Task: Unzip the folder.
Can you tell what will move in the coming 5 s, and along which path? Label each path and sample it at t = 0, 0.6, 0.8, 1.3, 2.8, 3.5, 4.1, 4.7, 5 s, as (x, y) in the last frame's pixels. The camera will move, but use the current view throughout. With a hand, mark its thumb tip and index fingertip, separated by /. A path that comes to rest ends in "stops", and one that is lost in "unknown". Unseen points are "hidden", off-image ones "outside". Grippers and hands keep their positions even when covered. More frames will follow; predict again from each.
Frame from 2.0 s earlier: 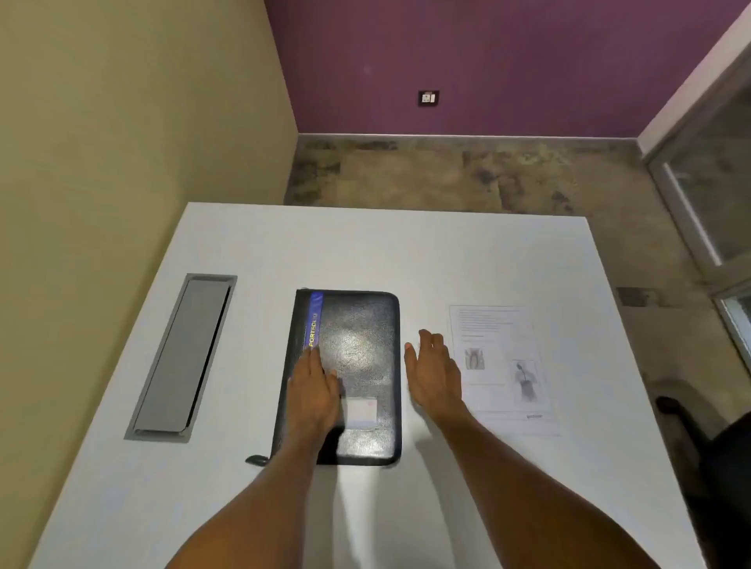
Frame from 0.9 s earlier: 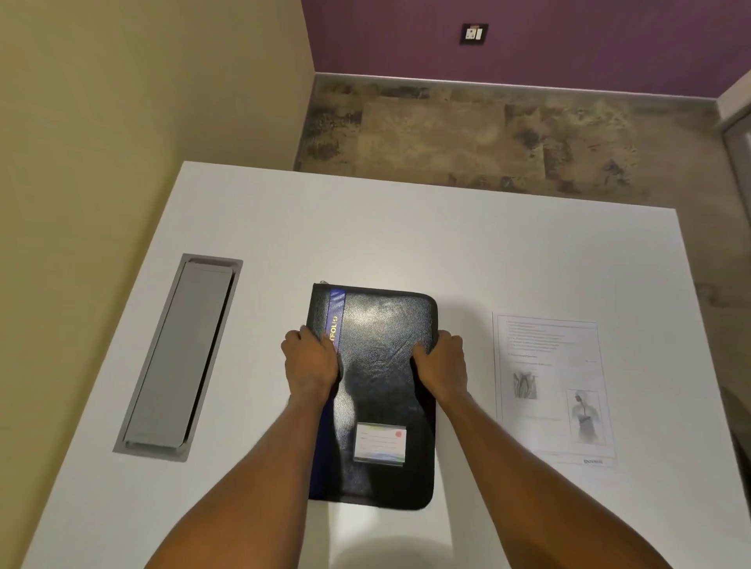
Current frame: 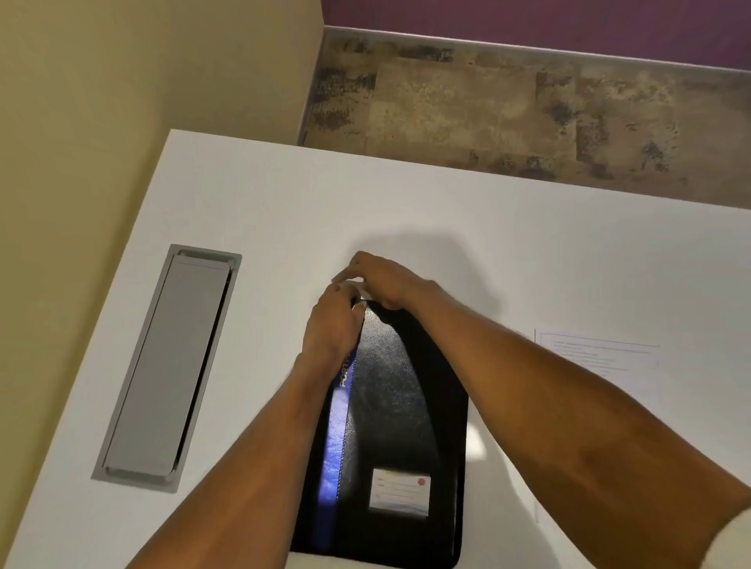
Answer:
black zippered portfolio folder: (385, 425) (387, 424) (387, 424) (386, 425) (389, 428) (390, 424) (384, 420) (376, 407) (387, 397)
left hand: (360, 299)/(360, 296) (354, 295)/(354, 296) (355, 294)/(353, 298) (350, 297)/(351, 302) (414, 306)/(422, 311) (413, 299)/(418, 305) (413, 304)/(413, 301) (419, 293)/(406, 281) (411, 279)/(395, 270)
right hand: (358, 288)/(340, 282) (360, 290)/(361, 296) (359, 291)/(366, 296) (424, 297)/(425, 301) (501, 378)/(494, 383) (482, 516)/(483, 516) outside (345, 568)/outside (384, 556)/outside

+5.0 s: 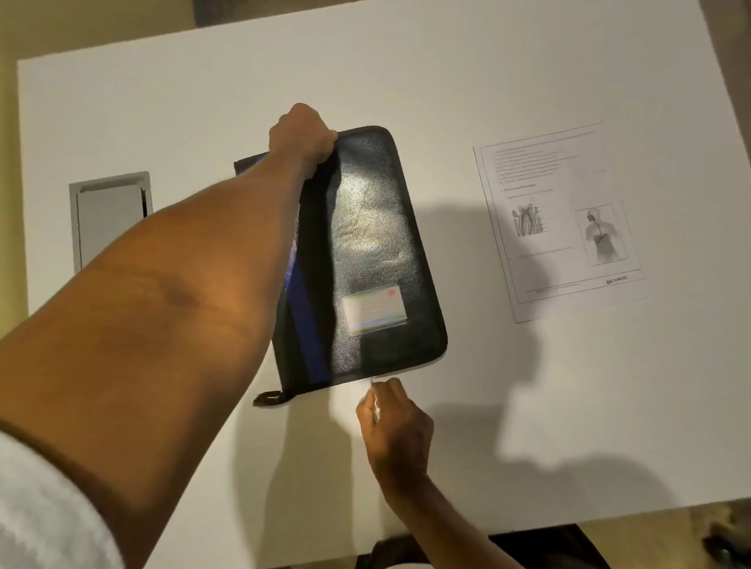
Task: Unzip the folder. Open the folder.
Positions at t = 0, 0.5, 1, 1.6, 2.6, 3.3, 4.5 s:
black zippered portfolio folder: (341, 258) (344, 261) (342, 267) (351, 270) (303, 289) (272, 299) (279, 299)
left hand: (331, 134)/(314, 134) (339, 137)/(323, 137) (301, 184)/(293, 168) (285, 289)/(282, 288) (212, 245)/(194, 202) (93, 311)/(67, 305) (344, 302)/(311, 263)
right hand: (380, 394)/(379, 409) (306, 430)/(308, 425) (402, 288)/(425, 268) (422, 282)/(429, 285) (280, 323)/(267, 281) (442, 356)/(441, 305) (519, 303)/(538, 260)

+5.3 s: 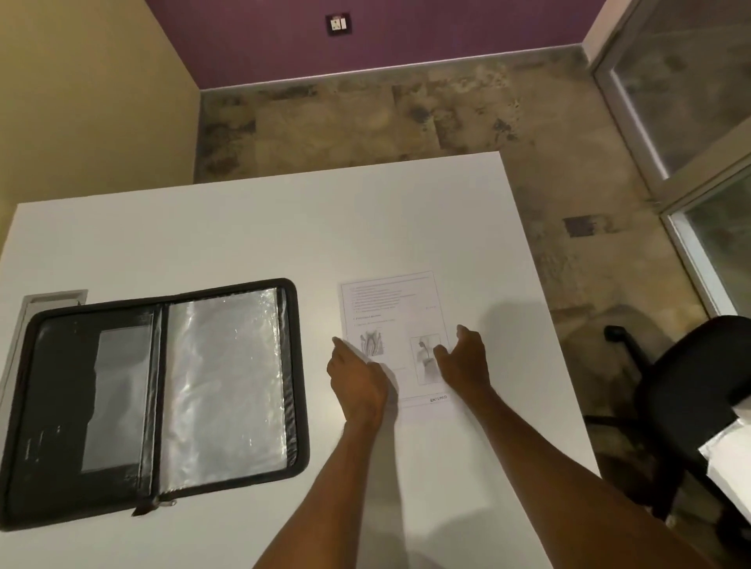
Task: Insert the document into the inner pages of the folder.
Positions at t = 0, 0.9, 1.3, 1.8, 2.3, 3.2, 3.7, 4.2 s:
printed paper document with diagrams: (395, 346) (396, 349) (396, 347) (387, 329) (407, 339) (291, 350) (274, 326) (278, 306)
left hand: (366, 368)/(333, 343) (352, 349)/(357, 337) (344, 348)/(349, 334) (365, 336)/(355, 314) (378, 349)/(371, 334) (261, 367)/(262, 350) (177, 330)/(181, 321) (173, 307)/(181, 308)
right hand: (440, 350)/(461, 333) (433, 351)/(452, 333) (432, 336)/(425, 329) (426, 342)/(422, 333) (427, 350)/(439, 346) (318, 349)/(311, 345) (282, 320)/(282, 316) (279, 300)/(283, 299)

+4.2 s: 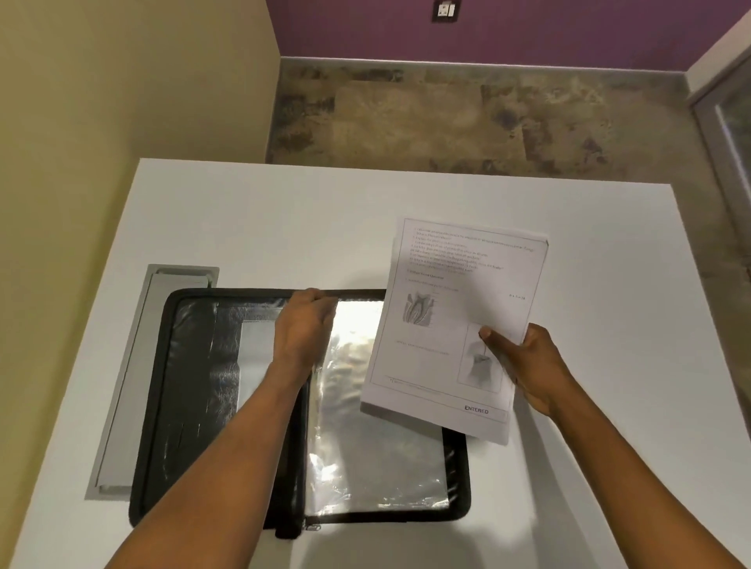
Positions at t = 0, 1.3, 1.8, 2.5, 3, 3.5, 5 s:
printed paper document with diagrams: (453, 326) (392, 202) (362, 224) (349, 235) (362, 235) (363, 246) (369, 255)
left hand: (328, 307)/(331, 309) (343, 316)/(343, 318) (344, 316)/(344, 318) (420, 315)/(416, 321) (416, 328)/(421, 324) (413, 344)/(427, 337) (422, 313)/(421, 329)
right hand: (483, 327)/(478, 325) (427, 206)/(423, 194) (393, 223)/(388, 213) (374, 234)/(370, 225) (383, 233)/(380, 225) (384, 243)/(380, 237) (389, 254)/(391, 248)

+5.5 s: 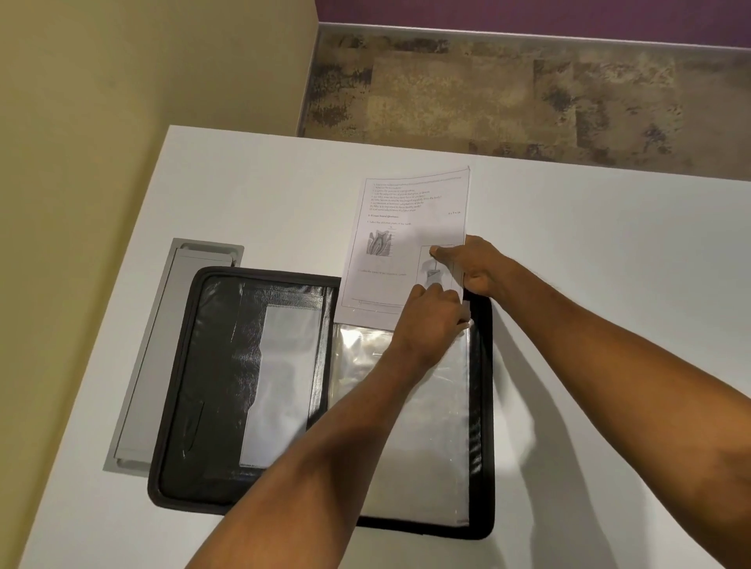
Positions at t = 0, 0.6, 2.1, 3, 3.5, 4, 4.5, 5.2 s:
printed paper document with diagrams: (405, 250) (406, 251) (402, 239) (409, 235) (420, 226) (393, 228) (394, 240) (398, 253)
left hand: (464, 315)/(460, 329) (457, 319)/(461, 320) (458, 329)/(464, 329) (368, 308)/(377, 304) (383, 303)/(389, 302) (465, 318)/(462, 317) (452, 342)/(461, 332) (460, 327)/(462, 327)
right hand: (429, 247)/(433, 243) (433, 252)/(436, 251) (430, 248)/(428, 239) (441, 247)/(434, 238) (453, 238)/(446, 227) (423, 233)/(422, 225) (422, 245)/(422, 237) (427, 261)/(430, 258)

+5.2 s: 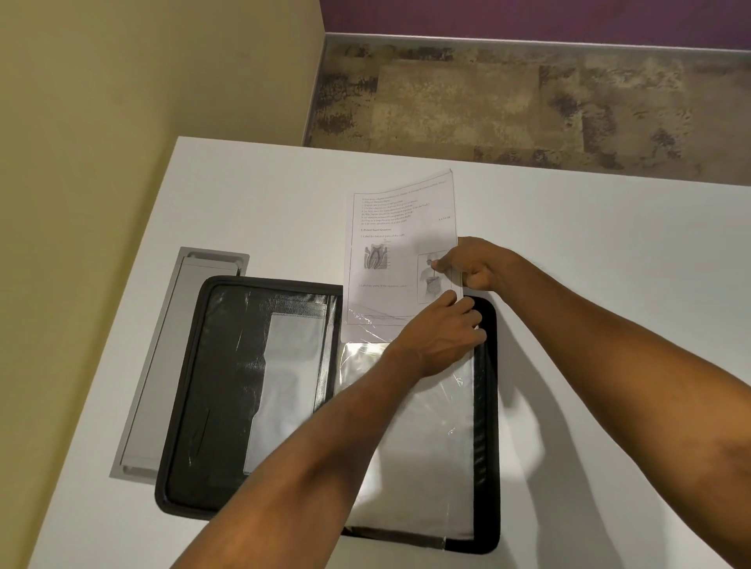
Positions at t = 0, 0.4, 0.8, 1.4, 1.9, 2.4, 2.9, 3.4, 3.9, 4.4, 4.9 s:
printed paper document with diagrams: (401, 262) (404, 271) (406, 289) (410, 318) (409, 359) (406, 380) (406, 391) (404, 400) (402, 411) (402, 425) (403, 431)
left hand: (463, 337)/(465, 336) (460, 320)/(464, 322) (463, 319)/(465, 321) (471, 310)/(469, 321) (468, 310)/(479, 312) (472, 317)/(480, 318) (449, 318)/(465, 313) (426, 305)/(431, 312) (420, 318)/(418, 324) (407, 313)/(408, 325) (398, 309)/(395, 318)
right hand: (430, 270)/(434, 266) (438, 282)/(442, 290) (453, 254)/(462, 265) (469, 259)/(464, 250) (468, 303)/(464, 294) (468, 305)/(449, 304) (466, 334)/(465, 314) (463, 331)/(461, 313) (453, 330)/(452, 319) (463, 315)/(452, 322) (477, 322)/(459, 329)

